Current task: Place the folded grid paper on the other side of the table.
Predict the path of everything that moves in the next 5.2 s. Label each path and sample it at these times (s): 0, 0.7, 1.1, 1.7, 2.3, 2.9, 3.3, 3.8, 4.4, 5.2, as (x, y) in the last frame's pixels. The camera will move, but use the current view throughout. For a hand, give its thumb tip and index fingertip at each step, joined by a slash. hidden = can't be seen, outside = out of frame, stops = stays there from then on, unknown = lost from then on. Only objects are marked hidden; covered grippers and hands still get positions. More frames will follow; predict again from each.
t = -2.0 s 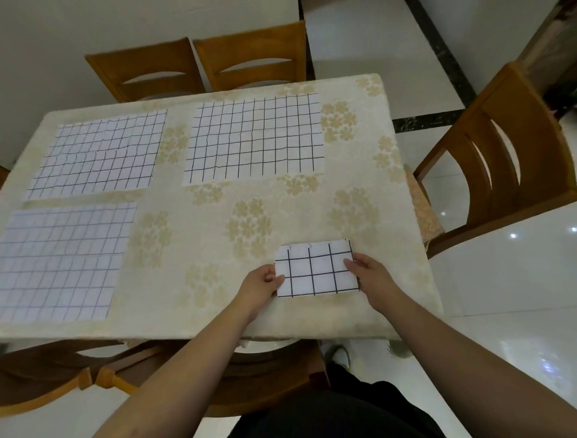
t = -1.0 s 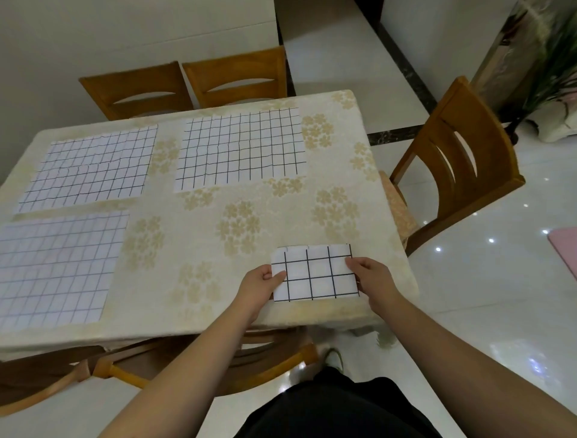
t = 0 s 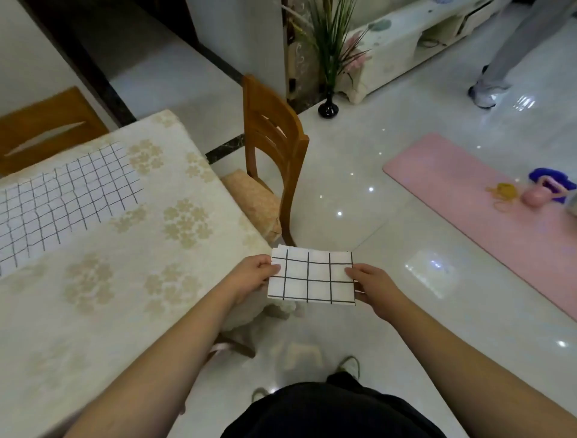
white grid paper: (312, 275) (381, 220) (374, 161) (362, 95) (348, 62) (302, 44) (273, 39) (234, 37) (197, 74) (169, 122)
left hand: (279, 267)/(282, 271) (349, 208)/(348, 216) (345, 152)/(348, 154) (336, 88)/(338, 91) (327, 57)/(329, 60) (283, 42)/(284, 44) (257, 36)/(259, 42) (224, 40)/(228, 42) (197, 82)/(199, 81) (173, 129)/(174, 132)
right hand: (346, 270)/(342, 271) (417, 216)/(411, 218) (406, 154)/(401, 157) (389, 88)/(386, 91) (370, 50)/(367, 53) (318, 32)/(316, 36) (284, 29)/(283, 32) (237, 28)/(239, 28) (190, 61)/(191, 64) (159, 108)/(156, 113)

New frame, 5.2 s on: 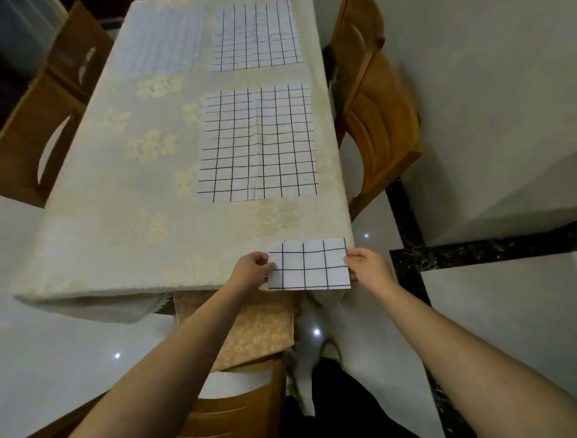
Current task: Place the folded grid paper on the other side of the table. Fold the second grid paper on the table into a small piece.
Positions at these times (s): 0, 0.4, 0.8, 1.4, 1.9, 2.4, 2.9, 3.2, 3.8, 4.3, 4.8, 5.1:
white grid paper: (308, 265) (308, 251) stops
left hand: (274, 263)/(273, 262) (277, 245)/(271, 242) (289, 250)/(289, 235) (303, 260)/(291, 231) (285, 249)/(278, 231) (221, 301)/(207, 286) (123, 432)/(104, 412) outside outside outside outside outside
right hand: (345, 260)/(345, 253) (343, 244)/(343, 240) (330, 244)/(329, 228) (323, 253)/(331, 228) (320, 248)/(324, 223) (250, 281)/(253, 263) (135, 398)/(155, 368) outside outside outside outside outside

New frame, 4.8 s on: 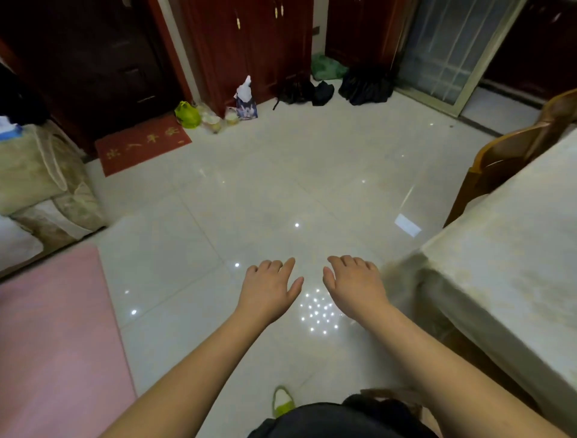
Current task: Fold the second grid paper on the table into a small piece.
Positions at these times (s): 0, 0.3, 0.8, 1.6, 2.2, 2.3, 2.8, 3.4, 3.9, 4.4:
left hand: (299, 276)/(289, 254) (317, 236)/(310, 219) (375, 168)/(374, 154) (423, 111)/(433, 104) (521, 128)/(537, 126) (537, 133)/(554, 132) outside outside outside outside
right hand: (328, 268)/(331, 259) (342, 233)/(347, 231) (389, 168)/(395, 165) (440, 117)/(453, 118) (530, 136)/(546, 144) (548, 136)/(562, 149) outside outside outside outside

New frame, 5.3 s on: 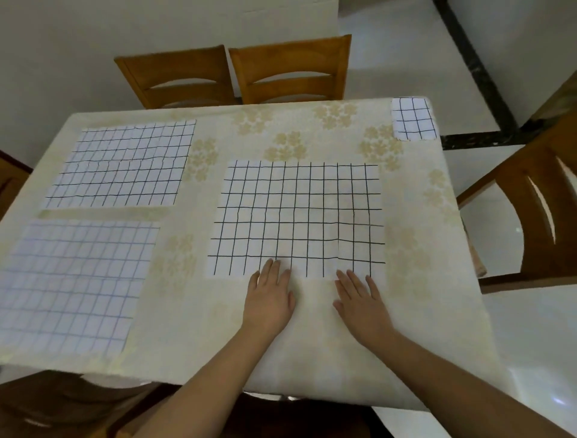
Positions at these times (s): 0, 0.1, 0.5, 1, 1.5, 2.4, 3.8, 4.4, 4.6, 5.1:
white grid paper: (298, 217) (296, 229) (298, 274) (298, 272) (302, 265) (303, 266) (287, 240) (297, 304) stops
left hand: (290, 290)/(286, 272) (295, 298)/(290, 278) (277, 337)/(277, 309) (265, 327)/(265, 309) (280, 295)/(285, 273) (264, 261)/(270, 259) (171, 241)/(173, 238) (190, 341)/(199, 334) (192, 341)/(200, 323) (212, 332)/(203, 324)
right hand: (340, 303)/(345, 291) (339, 320)/(345, 308) (340, 371)/(354, 368) (341, 324)/(352, 338) (343, 279)/(341, 266) (357, 265)/(349, 262) (400, 252)/(385, 241) (395, 360)/(379, 348) (377, 353)/(364, 338) (322, 322)/(312, 311)

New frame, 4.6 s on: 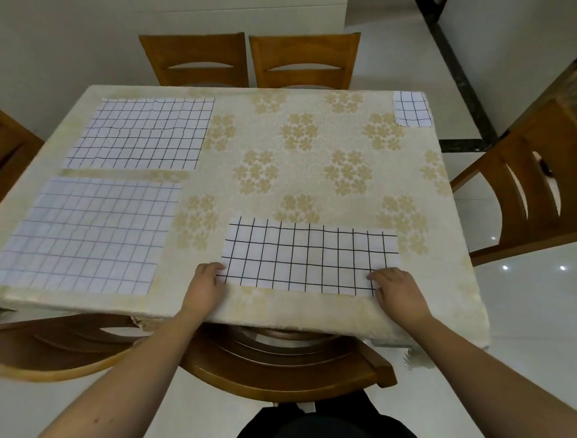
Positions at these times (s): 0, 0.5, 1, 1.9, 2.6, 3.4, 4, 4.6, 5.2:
white grid paper: (309, 256) (312, 256) (313, 257) (312, 255) (323, 256) (358, 257) (361, 263) (356, 265) (354, 266)
left hand: (216, 282)/(222, 268) (235, 274)/(226, 268) (224, 276)/(221, 283) (223, 258)/(219, 263) (278, 236)/(278, 235) (364, 268)/(366, 258) (326, 271)/(328, 248) (324, 273)/(323, 251) (329, 268)/(326, 244)
right hand: (382, 291)/(370, 281) (334, 268)/(326, 258) (319, 269)/(312, 262) (320, 271)/(315, 263) (325, 253)/(324, 253) (384, 247)/(405, 252) (398, 260)/(417, 267) (396, 254)/(398, 247) (353, 269)/(361, 249)

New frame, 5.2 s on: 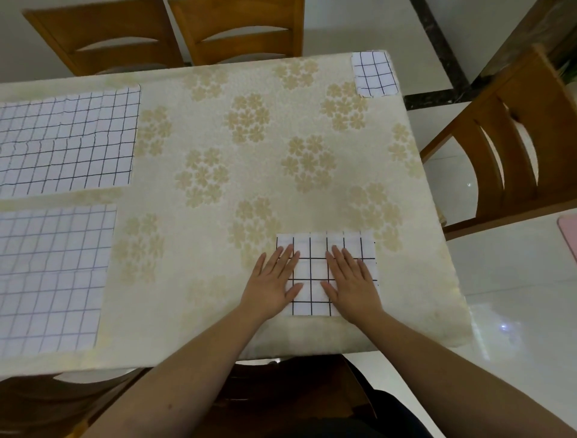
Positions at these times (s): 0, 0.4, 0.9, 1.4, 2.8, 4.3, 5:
white grid paper: (326, 274) (327, 273) (327, 275) (328, 275) (360, 275) stops
left hand: (298, 282)/(292, 253) (292, 279)/(280, 250) (278, 285)/(264, 259) (283, 292)/(272, 290) (367, 289)/(366, 288) (348, 296)/(349, 266) (345, 273)/(335, 239)
right hand: (325, 280)/(331, 254) (352, 276)/(364, 249) (372, 286)/(384, 262) (341, 312)/(340, 290) (375, 267)/(393, 277) (358, 278)/(363, 254) (357, 279)/(365, 251)

